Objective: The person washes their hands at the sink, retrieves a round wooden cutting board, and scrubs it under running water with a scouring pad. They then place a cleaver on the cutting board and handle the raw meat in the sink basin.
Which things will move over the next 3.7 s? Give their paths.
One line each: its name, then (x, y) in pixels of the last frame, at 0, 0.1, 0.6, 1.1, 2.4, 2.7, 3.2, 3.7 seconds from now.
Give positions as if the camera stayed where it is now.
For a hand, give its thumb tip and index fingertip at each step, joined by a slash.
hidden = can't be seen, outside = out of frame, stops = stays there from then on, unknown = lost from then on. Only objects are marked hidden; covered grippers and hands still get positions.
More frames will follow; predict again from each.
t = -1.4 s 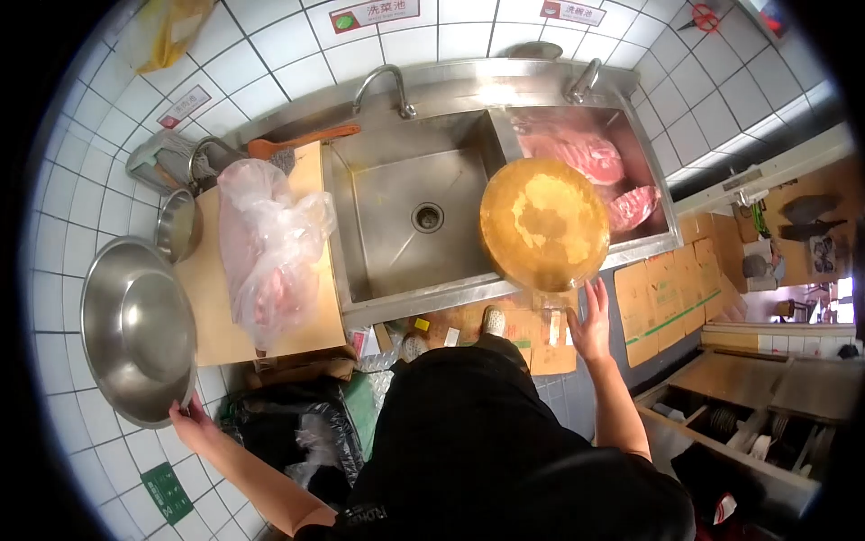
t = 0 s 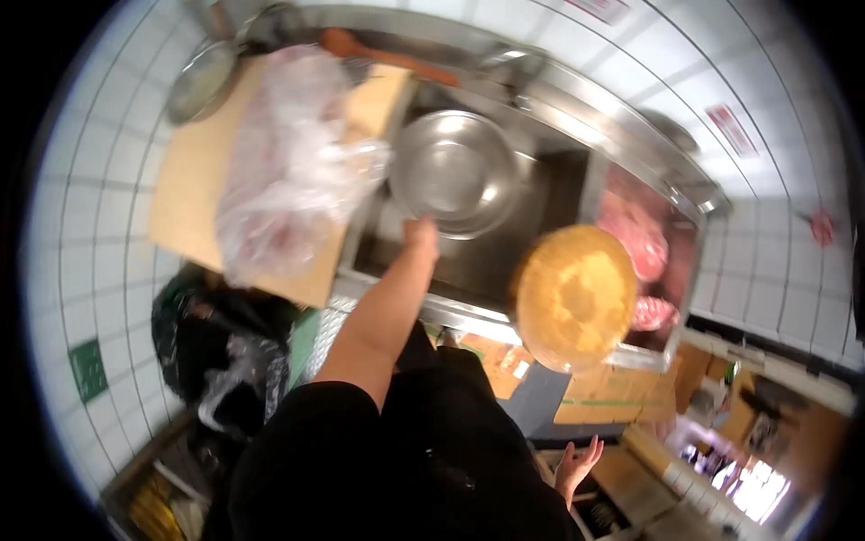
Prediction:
steel cleaver: hidden hidden (214, 216) (210, 224) (562, 285) (558, 288) stops
left hand: (430, 216)/(418, 219) (432, 225)/(418, 219) (215, 265)/(208, 256) (217, 272)/(212, 266) (561, 343)/(557, 330) stops
right hand: (571, 445)/(597, 435) (566, 432)/(591, 419) (574, 353)/(598, 330) (598, 373)/(628, 358) (604, 253)/(603, 245) (602, 220)/(596, 220) (607, 208)/(599, 210) (606, 212)/(604, 211)

